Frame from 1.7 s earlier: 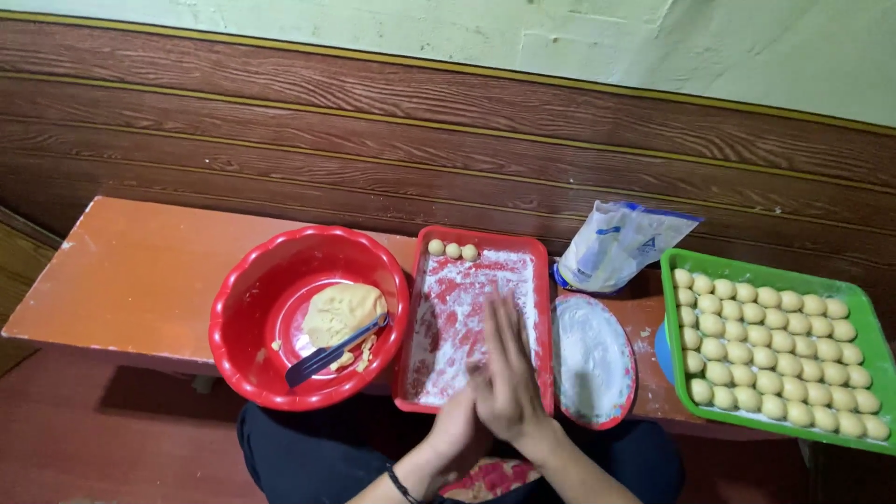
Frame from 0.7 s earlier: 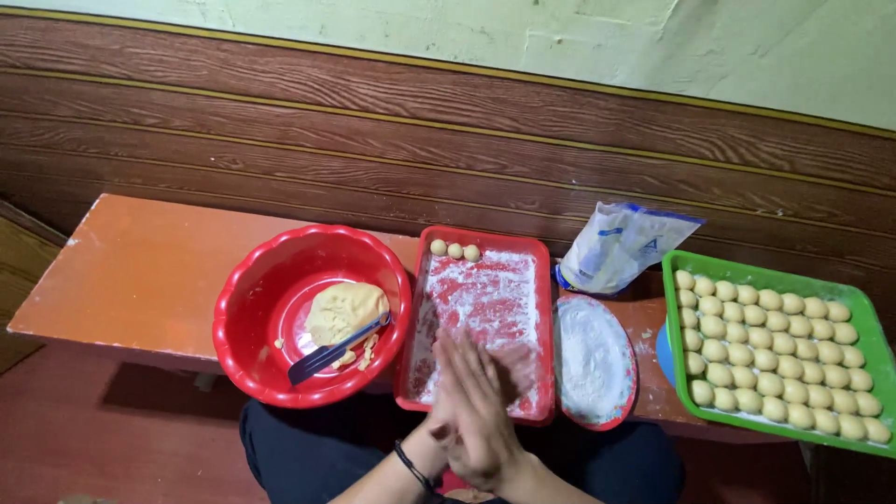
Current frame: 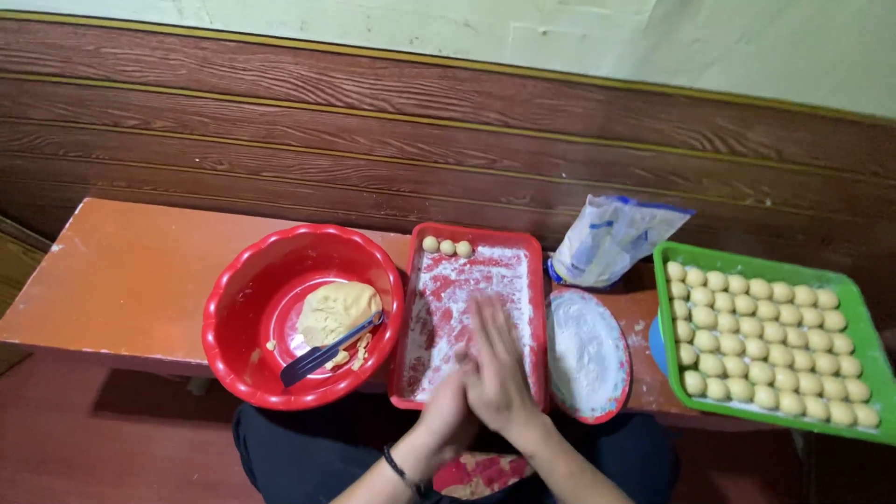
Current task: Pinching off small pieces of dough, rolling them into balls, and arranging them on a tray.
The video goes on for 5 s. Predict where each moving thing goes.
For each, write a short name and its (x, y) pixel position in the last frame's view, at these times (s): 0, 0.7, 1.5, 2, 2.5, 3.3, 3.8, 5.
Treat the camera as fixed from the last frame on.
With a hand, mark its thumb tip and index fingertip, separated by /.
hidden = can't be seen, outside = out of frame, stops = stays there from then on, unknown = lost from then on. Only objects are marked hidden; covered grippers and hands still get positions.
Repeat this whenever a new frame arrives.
left hand: (481, 360)/(502, 353) (445, 360)/(435, 331) (456, 341)/(489, 326) (444, 317)/(491, 305) (455, 335)/(488, 320) (478, 344)/(492, 337) (461, 336)/(486, 321) (482, 350)/(518, 350)
right hand: (464, 354)/(470, 298) (436, 424)/(429, 342) (459, 381)/(457, 318) (463, 362)/(463, 321) (458, 375)/(462, 318) (443, 384)/(441, 323) (465, 367)/(458, 311) (452, 414)/(450, 339)

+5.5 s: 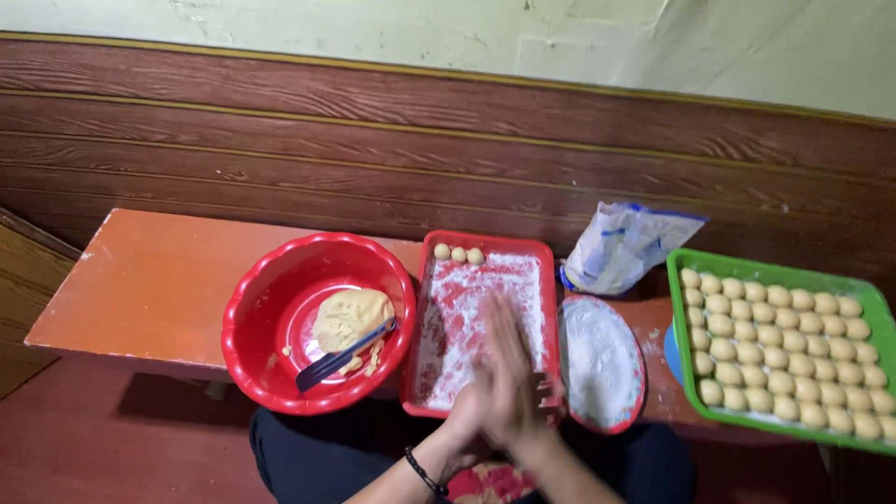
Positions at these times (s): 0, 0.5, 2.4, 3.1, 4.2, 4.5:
small dough ball: hidden (472, 370) (483, 379) hidden (463, 358) (462, 353)
left hand: (493, 351)/(513, 360) (459, 330)/(493, 315) (491, 361)/(500, 340) (488, 345)/(499, 350) (463, 324)/(484, 325) (442, 326)/(501, 312)
right hand: (477, 366)/(479, 306) (460, 368)/(464, 316) (483, 352)/(494, 295) (482, 370)/(485, 306) (476, 366)/(466, 314) (428, 400)/(423, 335)

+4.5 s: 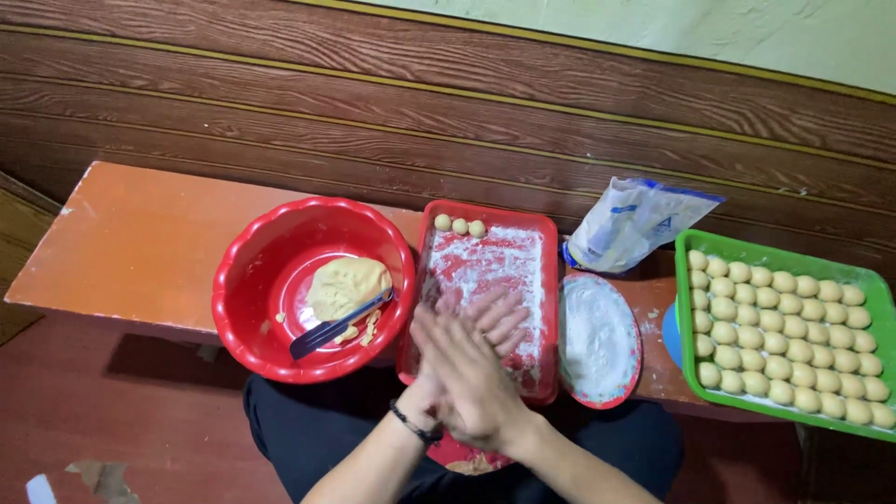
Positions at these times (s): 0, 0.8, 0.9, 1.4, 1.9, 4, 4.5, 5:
small dough ball: (475, 337) (474, 323) (478, 327) (516, 280) (495, 229) (428, 244) stops
blue spatula: (339, 325) (339, 325) (339, 325) (339, 325) (339, 325) (307, 341) (302, 280) (307, 296)
left hand: (447, 304)/(508, 292) (451, 283)/(494, 283) (453, 282)/(492, 277) (480, 319)/(473, 328) (494, 370)/(482, 375) outside unknown
right hand: (433, 381)/(427, 313) (493, 333)/(493, 298) (481, 344)/(483, 303) (509, 291)/(516, 268) (494, 239)/(497, 226) (337, 336)/(331, 324) (328, 294)/(335, 286) (329, 294)/(328, 291)

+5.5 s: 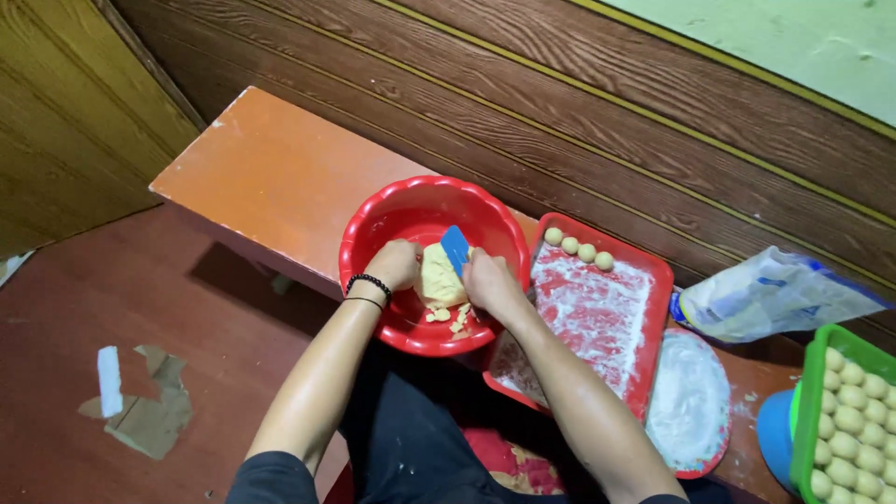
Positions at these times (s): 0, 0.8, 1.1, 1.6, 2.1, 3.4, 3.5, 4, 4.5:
blue spatula: (459, 258) (448, 257) (455, 277) (449, 286) (445, 293) (478, 270) (482, 274) (474, 256) (474, 256)
small piece of dough: hidden hidden hidden hidden hidden hidden (417, 268) (435, 278) (452, 276)
left hand: (418, 269)/(421, 266) (415, 281)/(422, 268) (412, 281)/(417, 275) (412, 287)/(411, 275) (413, 286)/(409, 275) (422, 272)/(410, 255) (416, 273)/(417, 260) (434, 278)/(447, 250) (457, 278)/(452, 269)
right hand: (466, 266)/(471, 268) (450, 264)/(454, 272) (459, 276)/(460, 293) (448, 289)/(454, 301) (445, 300)/(453, 314) (487, 291)/(493, 292) (493, 291)/(495, 290) (442, 285)/(444, 256) (461, 283)/(460, 258)

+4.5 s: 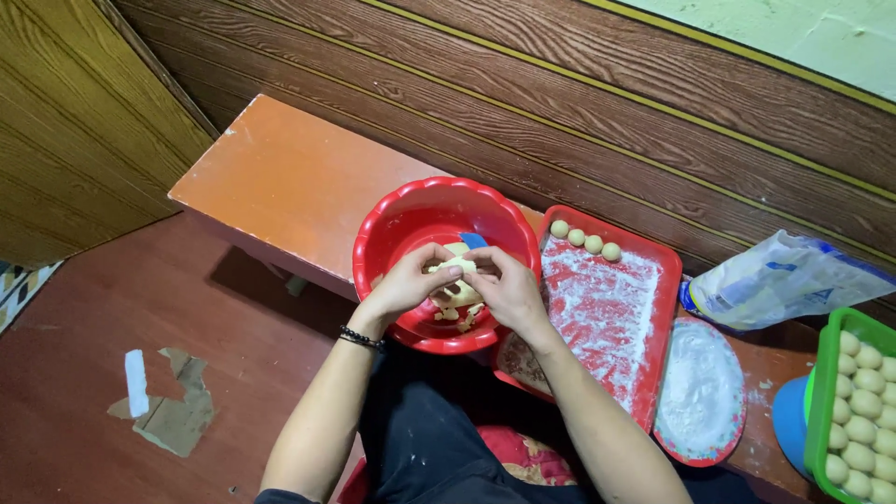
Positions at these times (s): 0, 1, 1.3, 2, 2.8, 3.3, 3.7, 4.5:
small piece of dough: (456, 270) (417, 257) (474, 263) (644, 344) hidden hidden (620, 389) (600, 373)
left hand: (461, 272)/(457, 263) (413, 241)/(425, 229) (476, 278)/(475, 232) (647, 336)/(661, 325) (662, 385)/(669, 369) (593, 342)/(607, 369) (629, 395)/(637, 383) (608, 385)/(611, 371)
right hand: (465, 276)/(464, 252) (448, 284)/(449, 273) (487, 272)/(482, 242) (651, 350)/(660, 328) (699, 383)/(716, 339) (643, 380)/(648, 356) (613, 392)/(618, 385) (605, 378)/(593, 370)

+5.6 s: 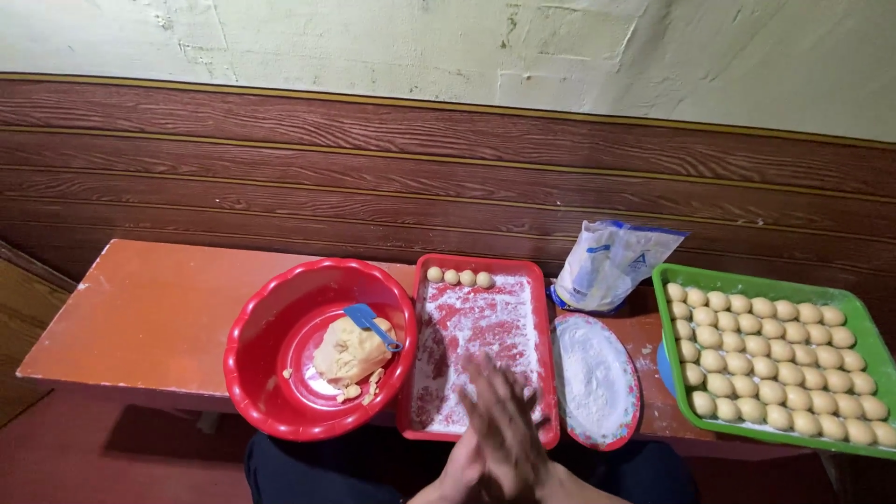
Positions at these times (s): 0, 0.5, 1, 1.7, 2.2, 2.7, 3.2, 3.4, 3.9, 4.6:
small piece of dough: hidden hidden (492, 412) (485, 388) (485, 374) (483, 367) (493, 367) (493, 371) (498, 370) (483, 377)
left hand: (513, 429)/(518, 387) (496, 397)/(495, 357) (501, 418)/(498, 392) (484, 390)/(482, 379) (482, 376)/(483, 354) (480, 373)/(480, 362) (480, 372)/(472, 357) (495, 385)/(499, 389) (493, 387)/(505, 389) (488, 382)/(492, 369)
right hand: (472, 493)/(463, 390) (516, 395)/(494, 363) (495, 416)/(489, 401) (493, 394)/(488, 379) (494, 378)/(490, 361) (488, 374)/(484, 359) (494, 372)/(489, 347) (501, 378)/(495, 334) (499, 358)/(489, 361) (483, 383)/(476, 361)

